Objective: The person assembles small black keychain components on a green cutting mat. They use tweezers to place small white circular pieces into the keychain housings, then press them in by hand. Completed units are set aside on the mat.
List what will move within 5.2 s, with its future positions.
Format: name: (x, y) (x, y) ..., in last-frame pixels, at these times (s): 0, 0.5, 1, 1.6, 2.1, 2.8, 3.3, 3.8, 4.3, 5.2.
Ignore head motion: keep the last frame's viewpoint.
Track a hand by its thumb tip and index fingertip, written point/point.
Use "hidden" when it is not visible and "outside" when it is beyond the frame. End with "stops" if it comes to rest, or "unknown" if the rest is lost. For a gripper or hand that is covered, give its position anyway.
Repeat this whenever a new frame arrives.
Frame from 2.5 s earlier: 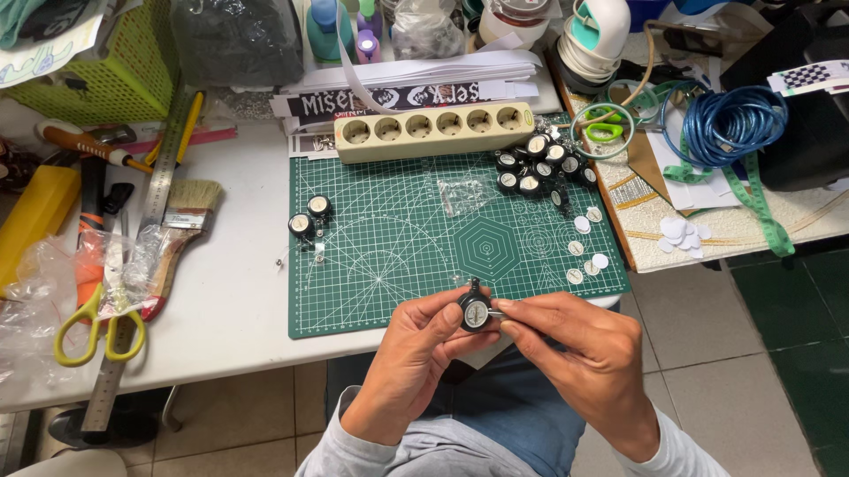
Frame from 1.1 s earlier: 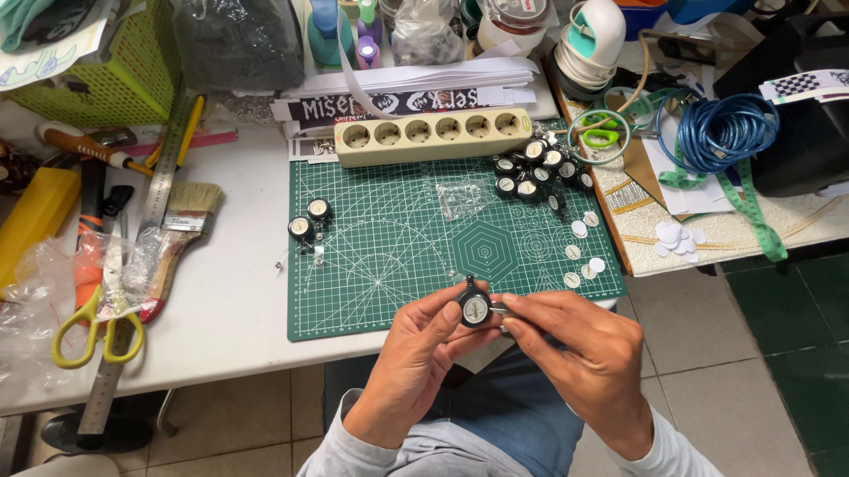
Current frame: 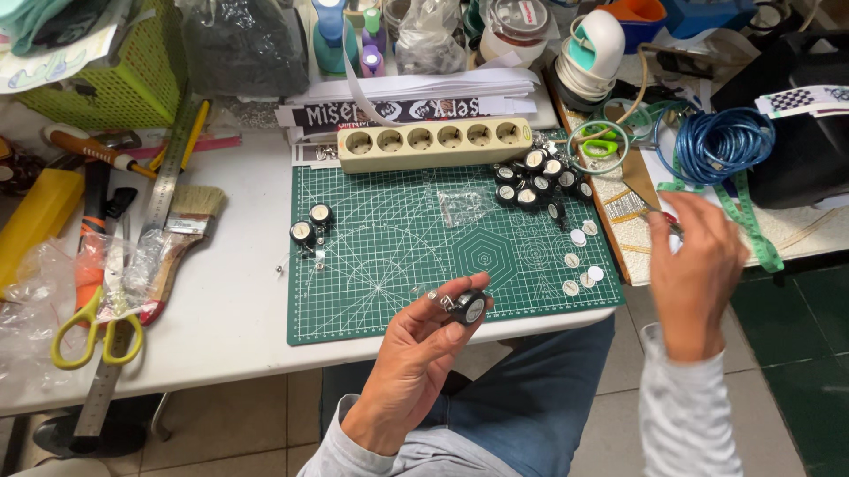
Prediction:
black round keychain reel with metal clip: (468, 307) (476, 315) (474, 316) (478, 321) (478, 320) (478, 318) (479, 317) (476, 318) (478, 322) (483, 320)
left hand: (460, 328)/(466, 283) (475, 339)/(475, 291) (474, 340)/(474, 291) (475, 344)/(478, 296) (476, 345)/(480, 297) (475, 343)/(477, 295) (474, 344)/(477, 294) (474, 342)/(476, 294) (475, 347)/(480, 297) (466, 327)/(479, 292)
right hand: (653, 216)/(664, 199) (486, 342)/(499, 299) (486, 338)/(497, 304) (488, 342)/(499, 311) (486, 344)/(499, 312) (486, 340)/(501, 311) (486, 342)/(512, 314) (485, 342)/(512, 311) (486, 347)/(504, 304) (485, 344)/(523, 306)

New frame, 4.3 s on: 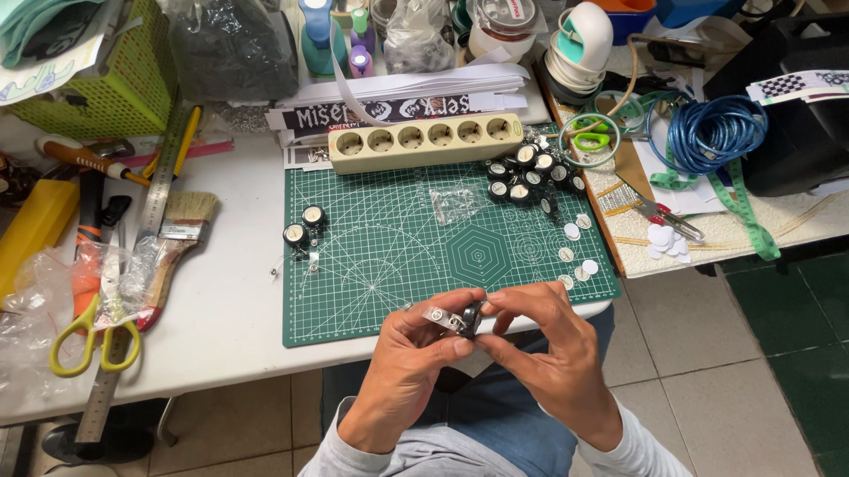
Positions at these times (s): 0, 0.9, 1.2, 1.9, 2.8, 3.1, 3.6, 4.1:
left hand: (467, 345)/(472, 295) (458, 325)/(472, 290) (456, 317)/(473, 291) (457, 314)/(476, 288) (460, 341)/(455, 299) (464, 348)/(456, 305) (462, 350)/(458, 306) (465, 346)/(464, 298)
right hand: (478, 344)/(495, 301) (476, 342)/(514, 302) (476, 340)/(511, 304) (473, 337)/(502, 302) (473, 347)/(491, 303) (474, 350)/(487, 312) (473, 349)/(485, 315) (477, 348)/(506, 308)

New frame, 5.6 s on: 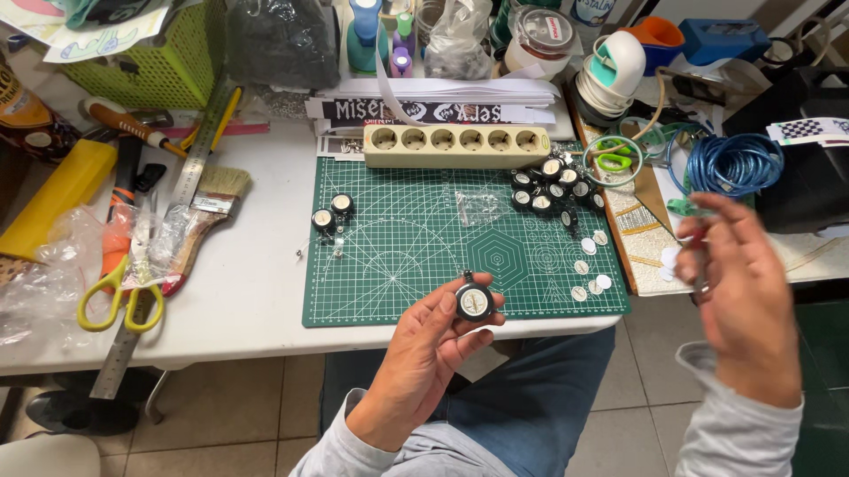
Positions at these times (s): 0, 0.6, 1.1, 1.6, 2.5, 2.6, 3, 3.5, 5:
black round keychain reel with metal clip: (474, 302) (484, 315) (484, 320) stops
red and metal tweezer snips: (698, 258) (549, 335) stops
small white round logo sticker: (474, 302) (485, 316) (486, 322) stops
left hand: (449, 291)/(486, 279) (458, 306)/(498, 290) (459, 309)/(499, 294) (461, 311)/(499, 299) stops
right hand: (719, 229)/(701, 206) (527, 348)/(529, 308) stops

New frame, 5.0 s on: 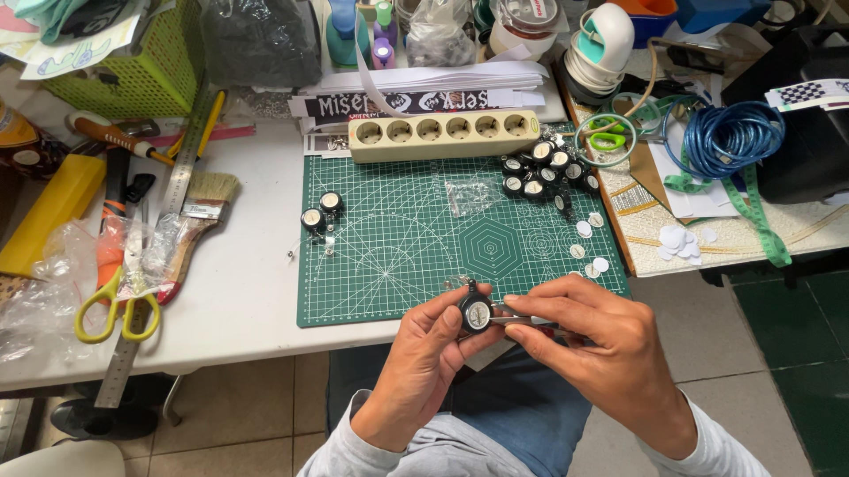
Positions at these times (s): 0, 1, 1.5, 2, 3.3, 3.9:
black round keychain reel with metal clip: (476, 314) (479, 316) (479, 317) (478, 318) (477, 328) (476, 332)
red and metal tweezer snips: (532, 321) (534, 320) (534, 320) (526, 322) (505, 323) (498, 324)
small white round logo sticker: (478, 315) (480, 319) (480, 320) (480, 321) (483, 328) (481, 333)
left hand: (452, 305)/(483, 290) (453, 307)/(491, 294) (454, 307)/(489, 297) (456, 307)/(488, 296) (464, 332)/(475, 306) (471, 342)/(474, 307)

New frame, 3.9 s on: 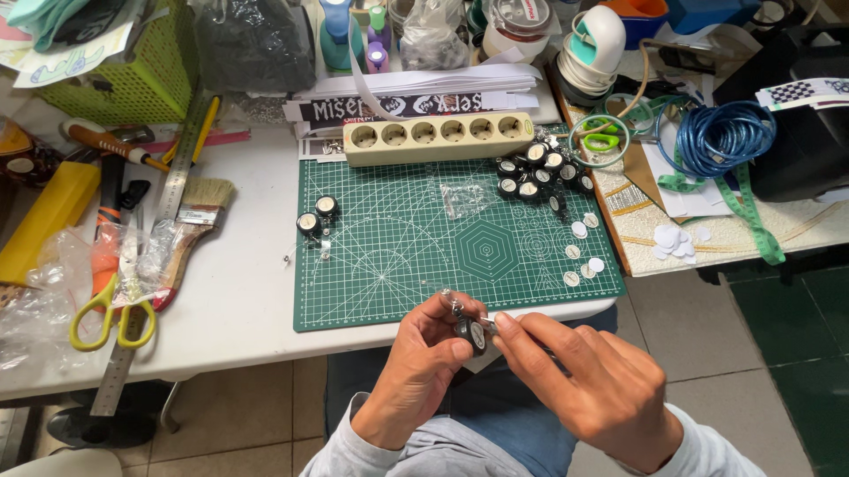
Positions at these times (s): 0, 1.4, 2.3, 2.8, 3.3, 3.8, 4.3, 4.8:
black round keychain reel with metal clip: (472, 334) (468, 327) (419, 329) (424, 328) (425, 331) stops
red and metal tweezer snips: (492, 326) (490, 319) (660, 203) (674, 208) stops
small white round logo sticker: (478, 335) (474, 326) (444, 328) (429, 329) (434, 331) (430, 327) (430, 329) (438, 332)
left hand: (467, 344)/(470, 309) (468, 335)/(467, 286) (418, 338)/(414, 297) (424, 341)/(418, 292) (437, 353)/(415, 304) (437, 352)/(411, 303) (437, 351)/(413, 300) (438, 352)/(419, 299)
right hand: (512, 342)/(506, 314) (525, 333)/(503, 308) (651, 212)/(660, 196) (538, 294)/(532, 277) (461, 331)/(443, 315) (463, 332)/(436, 316) (463, 332)/(437, 318) (453, 331)/(440, 324)

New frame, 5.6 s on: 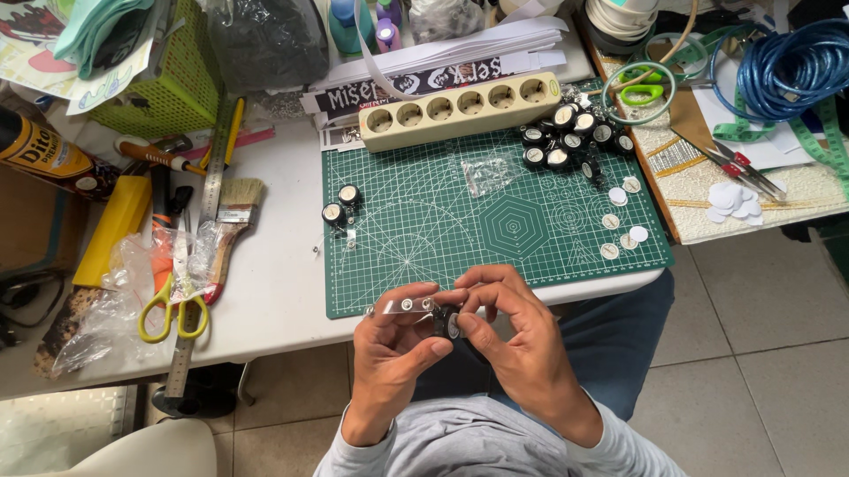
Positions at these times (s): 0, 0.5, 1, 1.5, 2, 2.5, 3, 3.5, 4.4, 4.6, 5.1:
black round keychain reel with metal clip: (447, 322) (452, 323) (454, 327) (451, 324) (452, 323) (450, 322) (447, 319) (447, 316) (428, 282) (432, 292) (437, 282)
small white round logo sticker: (454, 326) (459, 327) (460, 332) (458, 331) (458, 331) (458, 331) (457, 330) (459, 331) (504, 286) (507, 284) (505, 259)
left hand: (448, 343)/(432, 286) (452, 343)/(436, 286) (452, 348)/(435, 291) (449, 346)/(433, 292) (451, 345)/(433, 291) (451, 342)/(431, 289) (450, 339)/(430, 288) (447, 339)/(428, 287) (429, 304)/(417, 265) (407, 292)/(417, 277) (422, 293)/(430, 270)
right hand: (459, 321)/(461, 317) (466, 324)/(473, 317) (469, 329)/(478, 320) (467, 332)/(477, 323) (469, 333)/(478, 324) (465, 336)/(476, 326) (464, 338)/(476, 329) (463, 338)/(475, 329) (529, 288)/(512, 285) (533, 285)/(515, 279) (530, 281)/(518, 263)

